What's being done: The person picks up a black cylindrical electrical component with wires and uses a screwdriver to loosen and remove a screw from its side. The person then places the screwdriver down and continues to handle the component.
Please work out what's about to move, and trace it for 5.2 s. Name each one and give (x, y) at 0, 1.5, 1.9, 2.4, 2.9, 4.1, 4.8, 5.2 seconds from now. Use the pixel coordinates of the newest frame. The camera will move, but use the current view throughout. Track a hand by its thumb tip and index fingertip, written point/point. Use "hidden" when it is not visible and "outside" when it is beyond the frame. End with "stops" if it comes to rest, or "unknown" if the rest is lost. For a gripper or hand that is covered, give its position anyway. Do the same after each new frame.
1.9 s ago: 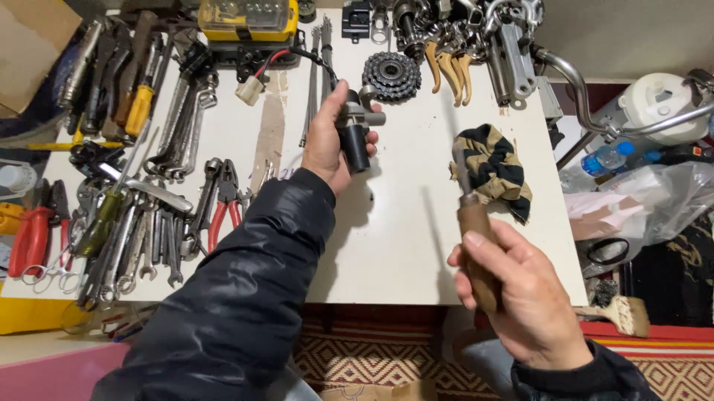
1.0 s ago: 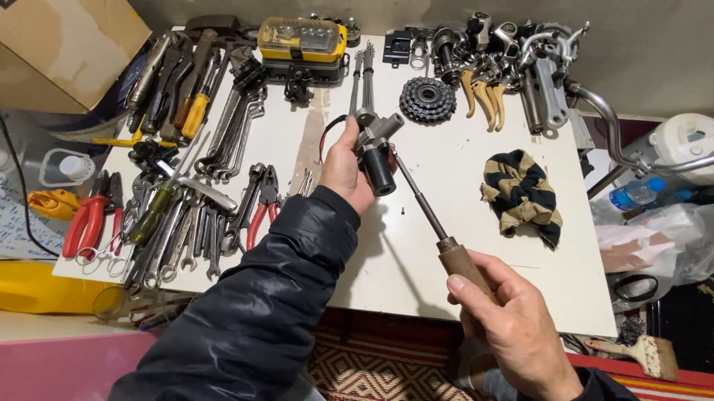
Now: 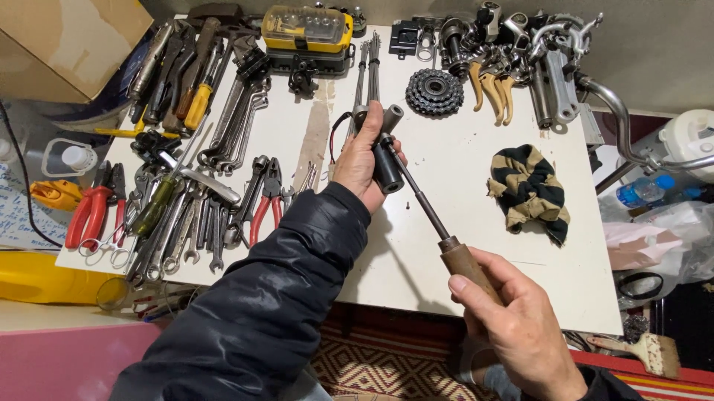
right hand: (454, 282)/(452, 255) (495, 267)/(461, 252) (490, 263)/(468, 251) (483, 270)/(474, 253) (476, 268)/(476, 253) (491, 260)/(457, 255) (485, 265)/(465, 253) (487, 260)/(453, 256)

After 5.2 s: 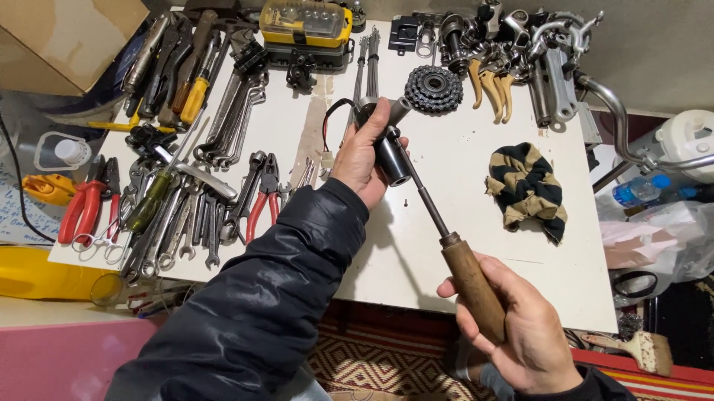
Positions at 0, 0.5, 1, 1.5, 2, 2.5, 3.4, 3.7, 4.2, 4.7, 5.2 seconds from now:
right hand: (485, 257)/(451, 253) (487, 263)/(464, 249) (480, 264)/(459, 249) (488, 264)/(457, 254) (483, 264)/(447, 258) (481, 263)/(447, 261) (474, 267)/(450, 259) (470, 271)/(465, 249) (472, 270)/(462, 252) (473, 269)/(455, 254) (473, 267)/(445, 268)

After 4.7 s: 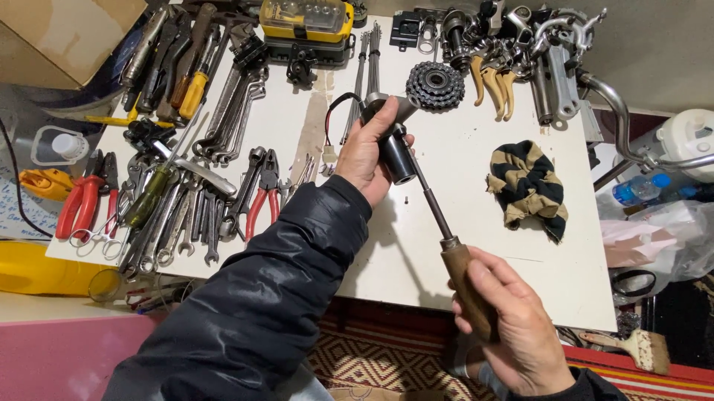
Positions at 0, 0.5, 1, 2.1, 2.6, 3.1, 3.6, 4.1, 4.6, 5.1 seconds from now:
right hand: (474, 266)/(456, 251) (474, 264)/(446, 264) (474, 264)/(437, 266) (458, 279)/(451, 260) (458, 281)/(453, 255) (461, 280)/(458, 253) (461, 279)/(453, 256) (464, 275)/(450, 258) (470, 267)/(438, 272) (471, 267)/(437, 275)

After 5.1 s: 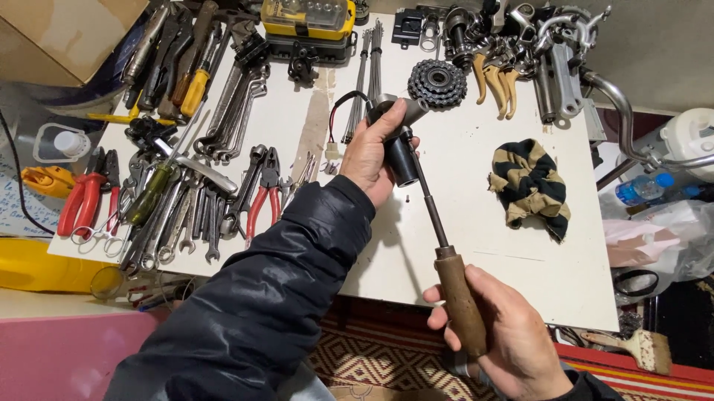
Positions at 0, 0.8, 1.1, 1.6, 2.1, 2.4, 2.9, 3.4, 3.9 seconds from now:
black cylindrical electrical component with wires: (396, 139) (382, 130) (381, 141) (394, 153) (397, 154) (392, 163) (391, 174) (375, 149) (366, 139)
wooden-handled screwdriver: (446, 256) (457, 256) (456, 257) (453, 259) (454, 265) (465, 264) (470, 259) (482, 238) (491, 195)
small dark screw: hidden (413, 150) (418, 163) hidden hidden hidden hidden hidden (399, 194)
left hand: (402, 103)/(395, 107) (387, 95)/(378, 102) (393, 105)/(394, 116) (411, 119)/(405, 128) (413, 122)/(408, 132) (413, 139)/(403, 145) (413, 155)/(376, 154) (390, 119)/(387, 129) (367, 111)/(373, 116)
right hand: (471, 266)/(438, 273) (476, 270)/(457, 264) (474, 268)/(455, 269) (470, 270)/(452, 270) (472, 277)/(453, 275) (483, 275)/(465, 276) (489, 272)/(471, 273) (504, 256)/(484, 256) (506, 223)/(486, 216)

